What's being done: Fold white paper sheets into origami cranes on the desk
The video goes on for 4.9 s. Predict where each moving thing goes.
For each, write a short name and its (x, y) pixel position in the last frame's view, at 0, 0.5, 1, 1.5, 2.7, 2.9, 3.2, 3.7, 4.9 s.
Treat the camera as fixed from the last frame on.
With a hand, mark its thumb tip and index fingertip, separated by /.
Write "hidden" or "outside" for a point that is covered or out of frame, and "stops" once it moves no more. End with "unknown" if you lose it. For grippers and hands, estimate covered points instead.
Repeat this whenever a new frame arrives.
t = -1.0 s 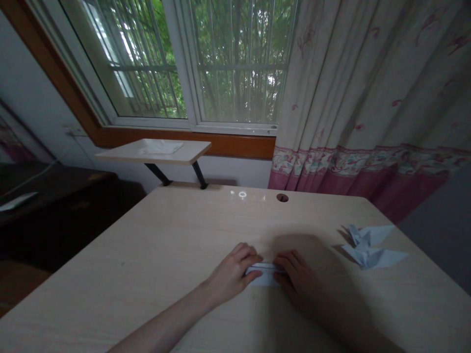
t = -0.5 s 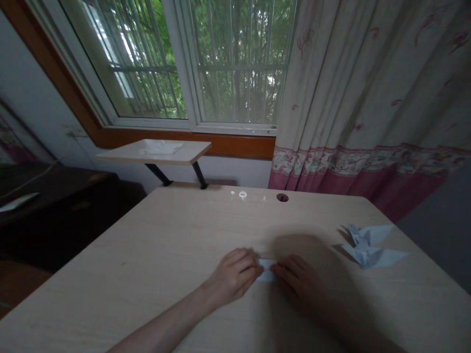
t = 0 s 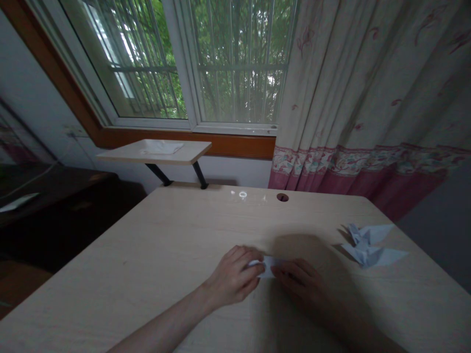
left hand: (258, 275)/(265, 271) (263, 276)/(267, 261) (261, 277)/(268, 265) (263, 279)/(267, 276) (260, 278)/(270, 275) (262, 276)/(269, 276) (261, 268)/(268, 269) (260, 273)/(268, 268) (263, 273)/(268, 273)

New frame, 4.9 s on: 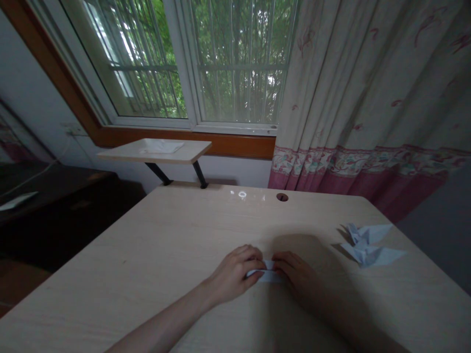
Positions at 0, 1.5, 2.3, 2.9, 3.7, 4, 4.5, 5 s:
left hand: (263, 272)/(268, 273) (261, 267)/(261, 255) (258, 272)/(263, 278) (258, 268)/(266, 265) (266, 282)/(266, 266) (262, 270)/(264, 265) (253, 259)/(263, 259) (258, 265)/(265, 256)
right hand: (286, 268)/(272, 270) (281, 268)/(274, 265) (282, 277)/(270, 274) (282, 270)/(271, 270) (281, 274)/(268, 266) stops

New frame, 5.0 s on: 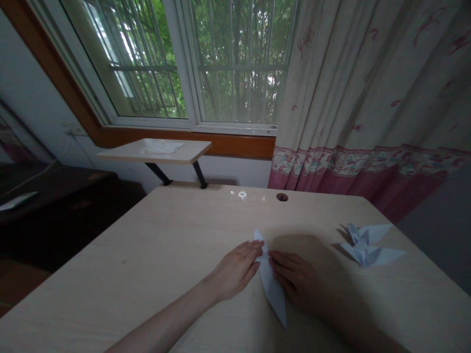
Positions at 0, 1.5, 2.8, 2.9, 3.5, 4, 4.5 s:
partly folded white paper: (269, 276) (269, 277) (274, 280) (275, 280) (272, 287) (274, 286) (270, 276)
left hand: (258, 265)/(265, 256) (254, 262)/(259, 247) (265, 278)/(267, 278) (265, 279)/(267, 279) (262, 286)/(270, 286) (258, 287)/(270, 292) (254, 281)/(265, 285)
right hand: (281, 275)/(267, 263) (286, 285)/(270, 275) (281, 274)/(273, 273) (282, 274)/(273, 273) (281, 273)/(273, 271) (280, 277)/(281, 274) (279, 277)/(276, 273)

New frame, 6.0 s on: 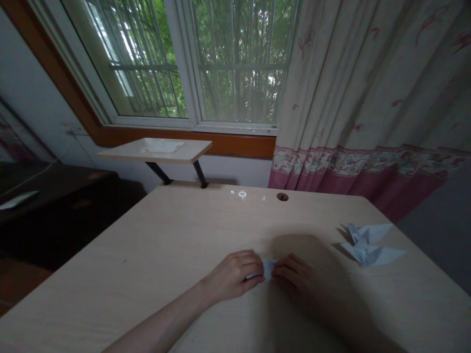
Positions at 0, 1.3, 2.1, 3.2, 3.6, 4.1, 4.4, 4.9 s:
left hand: (264, 280)/(264, 279) (263, 277)/(269, 277) (262, 277)/(270, 271) (252, 264)/(267, 269) (256, 268)/(266, 266) (256, 283)/(266, 267) (255, 273)/(264, 267) (261, 272)/(264, 273)
right hand: (280, 276)/(273, 281) (283, 272)/(275, 275) (288, 269)/(273, 267) (282, 276)/(269, 278) (281, 277)/(267, 267) (283, 277)/(267, 266) (283, 276)/(269, 267) (284, 272)/(271, 271)

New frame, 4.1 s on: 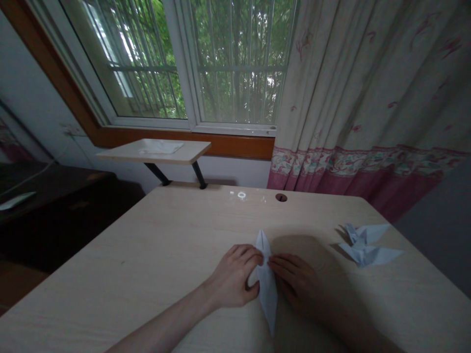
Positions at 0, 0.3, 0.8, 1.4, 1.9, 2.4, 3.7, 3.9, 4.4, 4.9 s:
partly folded white paper: (266, 279) (267, 279) (268, 279) (268, 285) (268, 285) (268, 285) (270, 287) (271, 287) (273, 286) (278, 278)
left hand: (255, 285)/(265, 268) (254, 274)/(263, 268) (260, 273)/(263, 274) (264, 281)/(263, 279) (259, 276)/(264, 249) (262, 274)/(265, 264) (264, 278)/(268, 267) (264, 276)/(268, 265) (265, 279)/(269, 265) (262, 275)/(270, 263)
right hand: (282, 278)/(266, 267) (282, 276)/(268, 267) (283, 273)/(270, 272) (282, 276)/(275, 277) (281, 275)/(269, 254) (280, 273)/(266, 260) (283, 269)/(275, 258) (279, 271)/(277, 274) (277, 271)/(276, 277) (282, 265)/(278, 267)

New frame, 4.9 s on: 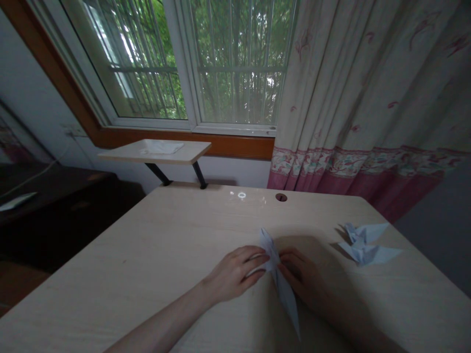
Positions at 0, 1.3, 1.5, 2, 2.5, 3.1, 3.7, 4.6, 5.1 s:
partly folded white paper: (277, 277) (269, 248) (265, 252) (265, 259) (265, 263) (268, 284) (267, 286) (269, 268) (268, 268)
left hand: (262, 274)/(270, 262) (255, 260)/(259, 252) (252, 255)/(256, 251) (252, 264)/(262, 263) (255, 264)/(261, 263) (256, 267)/(264, 264) (254, 289)/(267, 270) (265, 281)/(267, 274) (261, 278)/(265, 253)
right hand: (282, 264)/(277, 266) (296, 272)/(274, 261) (289, 273)/(273, 265) (284, 271)/(270, 265) (280, 276)/(267, 272) (280, 286)/(271, 288) (283, 287)/(270, 282) (279, 281)/(269, 276) (282, 277)/(271, 250)

